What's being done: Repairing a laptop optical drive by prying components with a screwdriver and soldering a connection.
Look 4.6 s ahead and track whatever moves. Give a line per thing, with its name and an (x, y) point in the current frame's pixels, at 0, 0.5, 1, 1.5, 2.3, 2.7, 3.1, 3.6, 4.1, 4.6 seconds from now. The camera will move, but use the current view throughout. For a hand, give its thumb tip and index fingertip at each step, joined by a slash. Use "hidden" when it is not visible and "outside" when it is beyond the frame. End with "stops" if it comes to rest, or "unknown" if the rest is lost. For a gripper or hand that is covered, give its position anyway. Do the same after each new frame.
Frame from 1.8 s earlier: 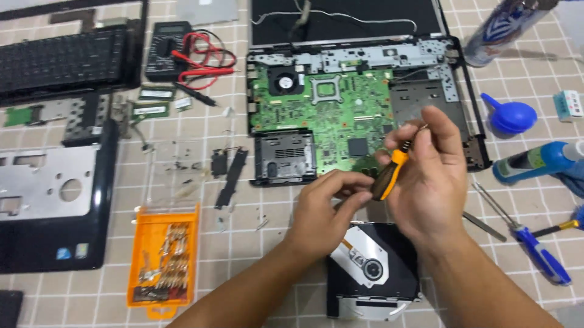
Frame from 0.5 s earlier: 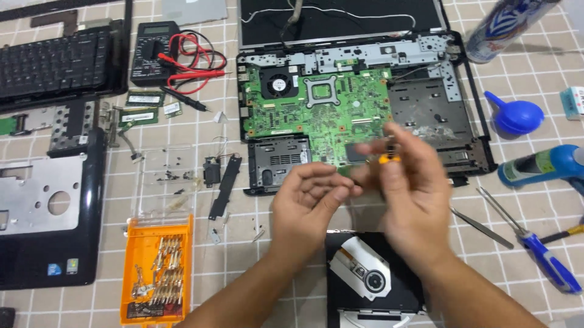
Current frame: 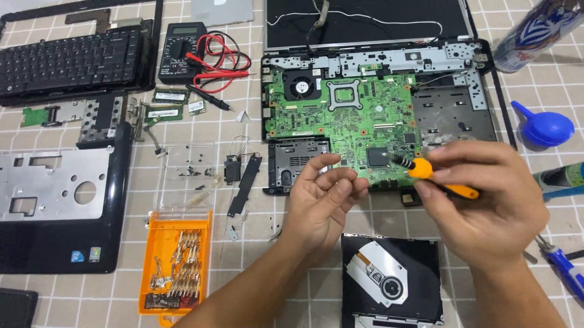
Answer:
orange and black screwdriver: (431, 175) (434, 199) (441, 198) (448, 196) (451, 182) (449, 182) (447, 181) (443, 179) (443, 179) (448, 178)
left hand: (348, 185)/(338, 160) (360, 201)/(344, 167) (375, 209)/(358, 177) (374, 209)/(359, 177) (377, 211)/(363, 179) (373, 205)/(361, 177) (372, 203)/(358, 176) (371, 202)/(357, 176) (370, 202)/(357, 176) (364, 198)/(356, 174)
right hand: (418, 175)/(440, 173) (428, 202)/(467, 179) (438, 202)/(506, 164) (446, 201)/(519, 165) (443, 181)/(518, 150) (442, 184)/(509, 155) (442, 182)/(502, 163) (436, 180)/(496, 159) (436, 180)/(496, 157) (443, 180)/(505, 156)

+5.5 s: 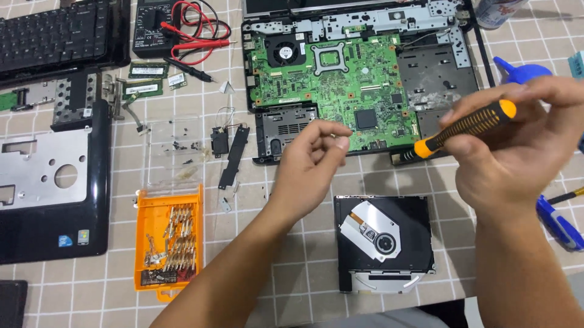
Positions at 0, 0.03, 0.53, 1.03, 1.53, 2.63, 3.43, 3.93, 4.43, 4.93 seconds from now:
orange and black screwdriver: (454, 134) (455, 138) (416, 195) (418, 194) (411, 200) (401, 209) (392, 223) (394, 213) (405, 200) (400, 204)
left hand: (344, 144)/(349, 136) (346, 147)/(351, 140) (345, 192)/(347, 193) (344, 191)/(342, 194) (345, 192)/(343, 196) (346, 192)/(342, 195) stops
right hand: (452, 145)/(519, 97) (452, 151)/(519, 105) (418, 202)/(470, 181) (421, 194)/(468, 172) (410, 202)/(454, 178) (405, 213)/(436, 190) (389, 221)/(400, 206) (401, 209)/(426, 197) (418, 199)/(453, 183) (410, 206)/(440, 187)

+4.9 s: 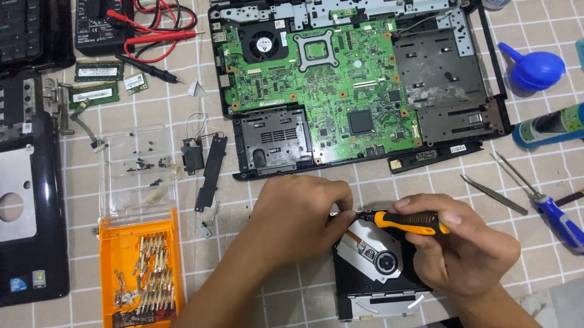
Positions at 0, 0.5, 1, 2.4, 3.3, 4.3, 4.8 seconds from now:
orange and black screwdriver: (403, 221) (402, 225) (385, 236) (472, 190) (454, 210) (406, 249) (408, 249)
blue-handled screwdriver: (546, 205) (546, 205) (546, 205) (546, 205) (562, 210) (525, 209) (525, 209)
right hand: (420, 234)/(459, 217) (414, 239)/(447, 224) (399, 258)/(401, 245) (491, 189)/(543, 198) (551, 216)/(564, 195) (404, 257)/(417, 244) (404, 254)/(416, 244)

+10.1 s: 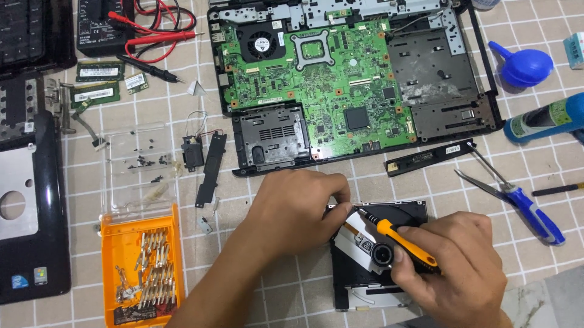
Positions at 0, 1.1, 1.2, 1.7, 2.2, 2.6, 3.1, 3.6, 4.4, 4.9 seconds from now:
orange and black screwdriver: (400, 240) (397, 238) (397, 238) (397, 238) (475, 206) (464, 207) stops
left hand: (346, 205)/(338, 207) (346, 205)/(338, 207) (346, 204)/(338, 207) (346, 203)/(338, 206) (347, 203)/(340, 204) (363, 210)/(361, 199) (372, 208)/(366, 205) (366, 199)/(361, 203) (388, 200)/(355, 200) (388, 202)/(356, 201)
right hand: (396, 243)/(405, 232) (394, 240)/(400, 230) (393, 240)/(399, 230) (392, 238)/(400, 230) (473, 213)/(485, 201) (470, 222)/(486, 204) outside outside outside outside

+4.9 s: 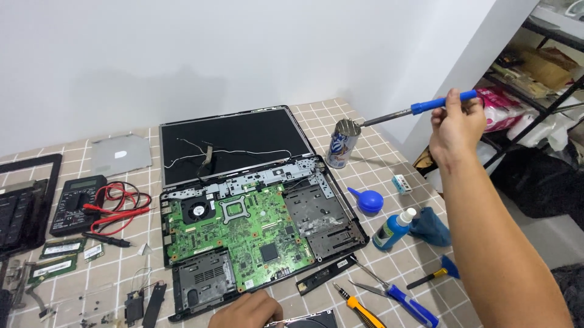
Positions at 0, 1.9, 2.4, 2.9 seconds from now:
laptop optical drive: (306, 321) outside (271, 304) (259, 252)
blue-handled soldering iron: (415, 109) (368, 243) hidden hidden
left hand: (298, 318)/(279, 324) (282, 316)/(284, 298) (240, 289)/(244, 266) (236, 284)/(222, 276)
right hand: (455, 90)/(457, 99) (376, 222)/(384, 230) unknown

